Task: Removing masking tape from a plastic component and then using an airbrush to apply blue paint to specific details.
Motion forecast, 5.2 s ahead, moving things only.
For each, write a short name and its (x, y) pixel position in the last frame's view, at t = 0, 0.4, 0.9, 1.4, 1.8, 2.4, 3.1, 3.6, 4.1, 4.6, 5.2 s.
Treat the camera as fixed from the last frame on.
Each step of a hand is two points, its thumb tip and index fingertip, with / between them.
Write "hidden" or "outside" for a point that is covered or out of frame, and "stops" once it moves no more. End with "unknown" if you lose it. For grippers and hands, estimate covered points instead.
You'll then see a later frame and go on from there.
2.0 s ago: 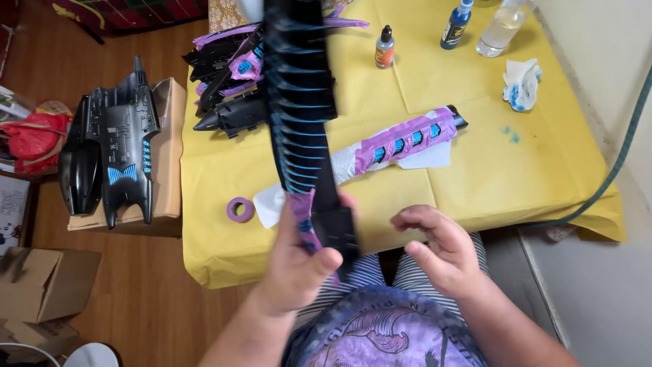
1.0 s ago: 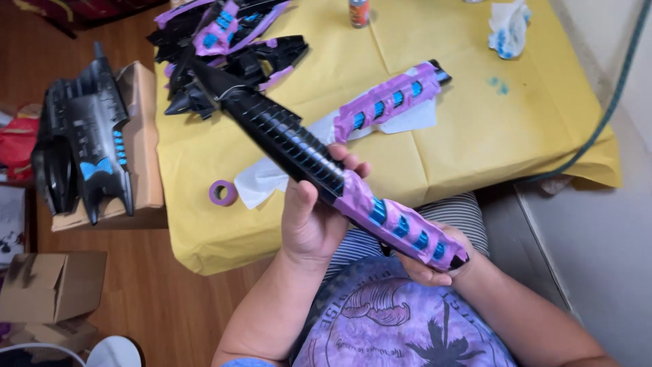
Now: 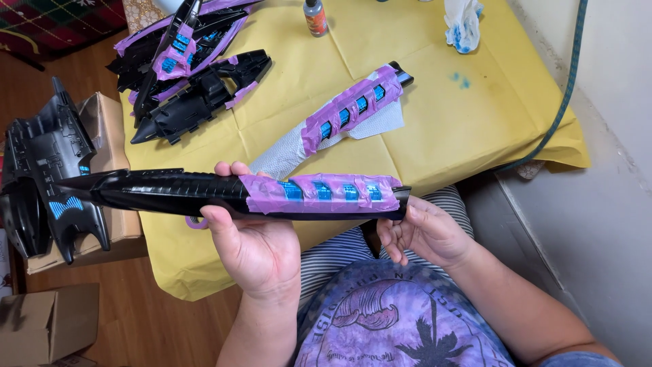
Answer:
long black plastic part with blue ribs: (239, 194) (230, 202) (232, 194) (237, 192) (247, 192) (233, 193) (233, 200) (202, 223) (224, 212) (224, 216) (232, 191)
short purple masking tape piece: hidden hidden hidden (390, 208) (376, 204) (356, 197) (371, 183) (427, 108) (480, 50) (463, 42) (438, 30)
left hand: (203, 207)/(213, 175) (200, 218)/(211, 181) (196, 207)/(204, 174) (201, 202)/(213, 173) (215, 202)/(226, 174) (210, 202)/(211, 175) (206, 204)/(211, 169) (173, 233)/(188, 198) (199, 221)/(208, 187) (198, 225)/(202, 190) (209, 198)/(217, 172)
right hand: (410, 208)/(374, 202) (405, 211)/(377, 207) (411, 199)/(414, 187) (400, 206)/(398, 204) (376, 217)/(375, 216) (373, 183)/(371, 196) (390, 166)/(385, 172) (454, 96)/(445, 104) (497, 44)/(490, 50) (459, 32)/(464, 33) (416, 92)/(424, 80)

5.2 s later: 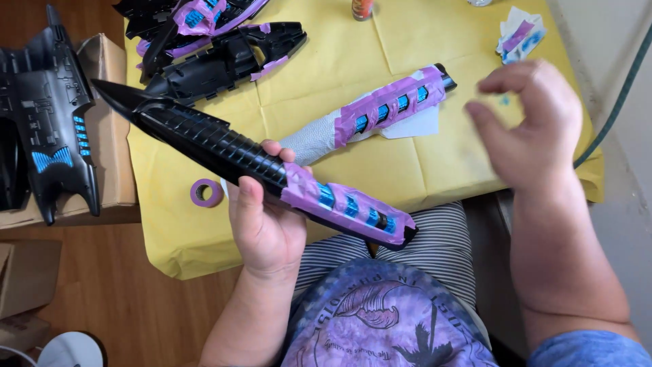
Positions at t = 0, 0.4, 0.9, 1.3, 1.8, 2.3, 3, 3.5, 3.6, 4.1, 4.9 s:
long black plastic part with blue ribs: (270, 175) (307, 205) (305, 212) (309, 227) (311, 280) (316, 248) (308, 255) (299, 228) (298, 227) (320, 338) (384, 277)
purple masking tape strip: (297, 186) (335, 226) (339, 236) (339, 249) hidden hidden (380, 251) (360, 259) (358, 262) (376, 348) hidden
left hand: (247, 181)/(253, 151) (284, 214)/(313, 184) (281, 232)/(298, 172) (312, 257)/(290, 194) (338, 311)/(313, 266) (340, 297)/(314, 219) (312, 274)/(269, 231) (261, 232)/(256, 220) (257, 231)/(264, 207) outside/(260, 364) outside
right hand: (472, 100)/(487, 89) (394, 214)/(386, 194) (347, 255)/(341, 239) (355, 248)/(348, 237) (366, 273)/(341, 260) (367, 260)/(359, 261) (404, 249)/(398, 253) (382, 277)/(383, 278) (377, 289)/(380, 290) (415, 313)/(383, 293) (396, 337)/(403, 346)

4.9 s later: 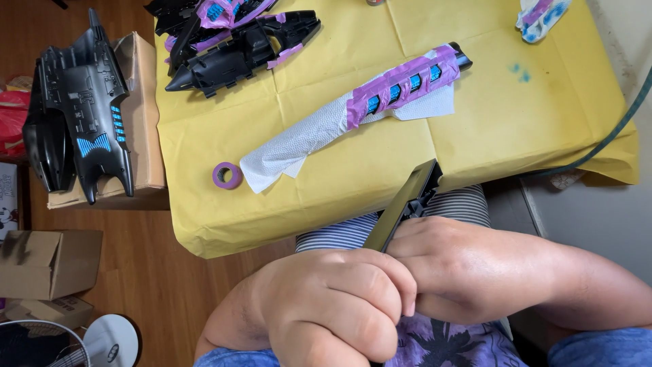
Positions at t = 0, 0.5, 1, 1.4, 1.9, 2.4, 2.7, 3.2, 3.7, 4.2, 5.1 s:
long black plastic part with blue ribs: (385, 232) (380, 235) (382, 237) (380, 234) (325, 271) (310, 219) (302, 199) (293, 167) (248, 200) (253, 206) (269, 166)
purple masking tape strip: hidden hidden hidden hidden hidden (363, 256) (354, 232) (337, 215) (519, 44) (534, 14) (531, 20)
crumpled blue-stained tissue: (542, 18) (542, 18) (542, 18) (542, 18) (542, 18) (542, 18) (542, 18) (542, 18) (542, 18) (542, 18) (512, 27)
left hand: (341, 366)/(358, 363) outside/(360, 366) outside/(369, 364) (349, 366)/(361, 365) (337, 312)/(280, 271) (297, 223)/(235, 192) (274, 190)/(239, 164) (233, 158)/(205, 140) (159, 221)/(140, 203) (191, 216)/(168, 202) (197, 150)/(204, 135)
right hand: (397, 290)/(406, 303) (394, 295)/(414, 300) (397, 309)/(415, 302) (399, 300)/(411, 303) (379, 260)/(384, 248) (381, 240)/(383, 240) (375, 236)/(377, 238) (338, 240)/(351, 246) (516, 36)/(542, 40) (540, 11)/(547, 9) (570, 2)/(541, 5)

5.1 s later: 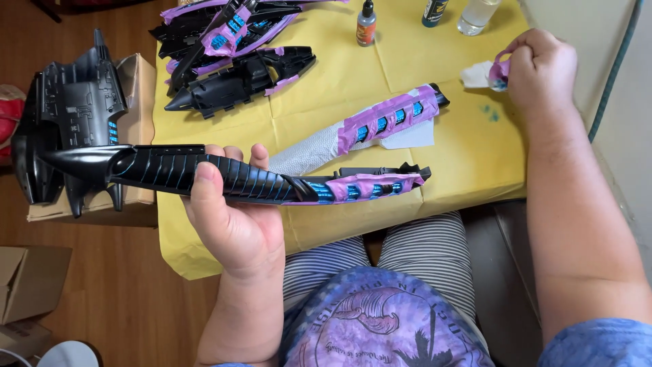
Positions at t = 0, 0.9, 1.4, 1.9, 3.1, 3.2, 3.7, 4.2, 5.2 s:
long black plastic part with blue ribs: (270, 186) (275, 163) (279, 161) (272, 146) (315, 178) (314, 195) (323, 219) (325, 217) (307, 184)
purple masking tape strip: (499, 69) (508, 53) (463, 90) (485, 86) stops
crumpled blue-stained tissue: (483, 75) (497, 51) (468, 74) (479, 79) stops
left hand: (205, 168)/(211, 155) (219, 141)/(227, 142) (206, 136)/(218, 143) (182, 134)/(180, 120) (259, 199)/(254, 159) (260, 239)/(241, 186) (286, 272)/(244, 237) (280, 277)/(243, 231) (263, 183)/(262, 170)
right hand: (530, 57)/(507, 58) (533, 60)/(524, 42) (491, 72)/(481, 80) (494, 53)/(496, 64) (477, 166)/(478, 146) (483, 168)/(493, 152) (462, 177)/(459, 172) (455, 187)/(454, 196) (450, 180)/(452, 177)

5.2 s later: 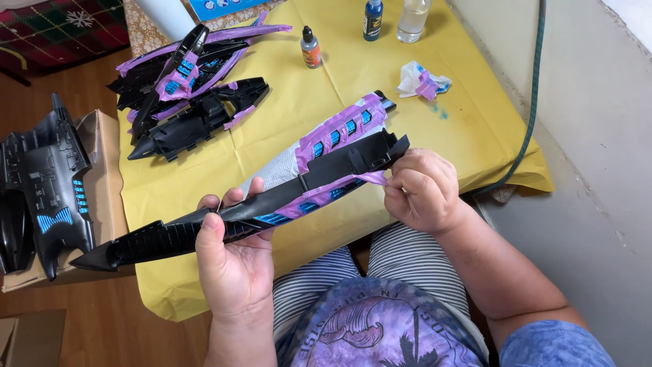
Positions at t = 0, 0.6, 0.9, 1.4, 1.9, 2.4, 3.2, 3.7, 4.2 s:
long black plastic part with blue ribs: (260, 209) (250, 206) (246, 218) (252, 211) (258, 206) (264, 192) (246, 175) (223, 204) (241, 217)
long purple masking tape strip: (341, 186) (338, 177) (331, 197) (328, 208) (321, 209) (326, 191) (300, 186) (274, 182) (277, 207)
left hand: (214, 216)/(214, 203) (217, 223)/(207, 206) (226, 233)/(210, 210) (222, 210)/(221, 194) (223, 200)/(225, 191) (218, 189)/(225, 185) (211, 171)/(204, 172) (231, 214)/(189, 203) (255, 229)/(210, 213)
right hand: (393, 183)/(395, 179) (373, 187)/(390, 158) (378, 164)/(374, 168) (375, 193)/(370, 195) (374, 195)/(367, 203) (367, 180)/(367, 191) (331, 203)/(331, 204) (318, 188)/(321, 165) (324, 187)/(324, 187)

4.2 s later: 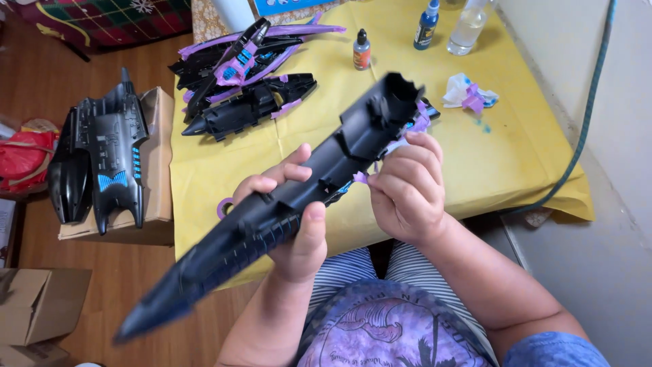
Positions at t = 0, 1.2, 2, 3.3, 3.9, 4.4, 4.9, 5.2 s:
long black plastic part with blue ribs: (301, 194) (261, 160) (279, 147) (307, 167) (317, 186) (318, 204) stops
long purple masking tape strip: (362, 178) (484, 74) (510, 92) stops
left hand: (313, 206)/(273, 186) (219, 163)/(228, 163) (226, 142)/(259, 142) (281, 195)/(287, 153) (291, 221)/(284, 179) (301, 243)/(292, 221) (304, 242)/(296, 222) (304, 244)/(297, 223)
right hand: (374, 179)/(374, 179) (491, 87)/(500, 63) (507, 70)/(501, 51) (440, 115)/(429, 86) (444, 135)/(457, 123) (447, 135)/(451, 139) (453, 135)/(458, 137) (451, 136)/(454, 144)

